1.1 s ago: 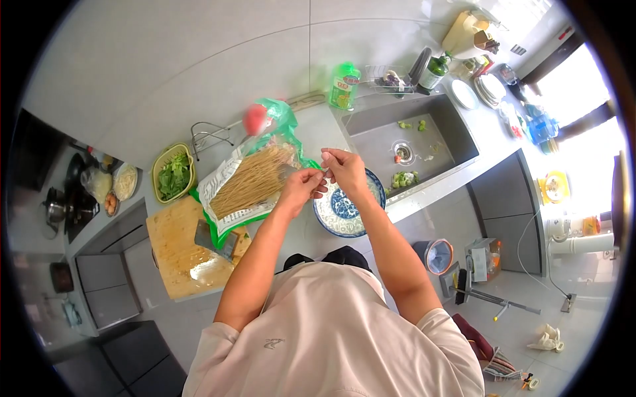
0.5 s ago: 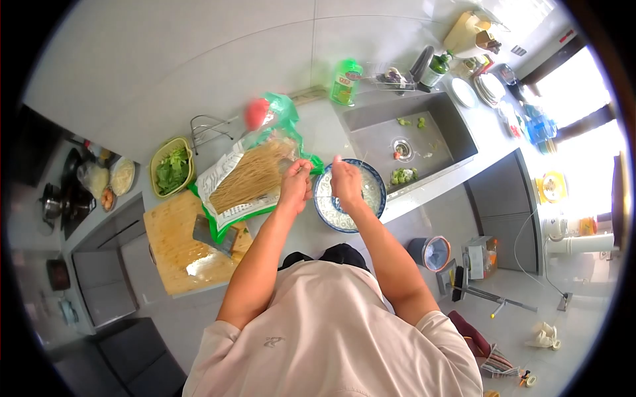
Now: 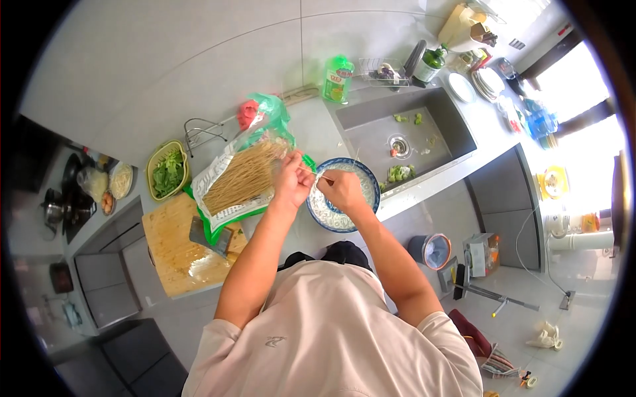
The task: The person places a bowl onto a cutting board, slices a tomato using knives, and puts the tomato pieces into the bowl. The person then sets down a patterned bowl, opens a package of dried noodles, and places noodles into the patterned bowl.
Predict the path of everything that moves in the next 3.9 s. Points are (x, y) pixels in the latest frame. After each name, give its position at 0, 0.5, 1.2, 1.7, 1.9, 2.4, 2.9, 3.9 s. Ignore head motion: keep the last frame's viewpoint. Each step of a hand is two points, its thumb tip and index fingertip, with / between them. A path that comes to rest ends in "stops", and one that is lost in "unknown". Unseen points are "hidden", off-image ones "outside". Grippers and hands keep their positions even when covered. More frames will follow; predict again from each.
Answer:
thin white string: (318, 176) (338, 169) (342, 189) (301, 219) (303, 219) (314, 188) hidden hidden
left hand: (296, 152)/(297, 153) (313, 175)/(315, 178) (334, 196)/(328, 186) (294, 224)/(289, 224) (305, 221)/(304, 222) (294, 196)/(291, 188) (239, 181)/(236, 171) (236, 182)/(242, 179)
right hand: (321, 183)/(323, 184) (362, 167)/(366, 171) (351, 184)/(355, 176) (309, 219)/(309, 214) (307, 218)/(309, 215) (334, 185)/(338, 183) (259, 137)/(259, 136) (255, 152)/(256, 151)

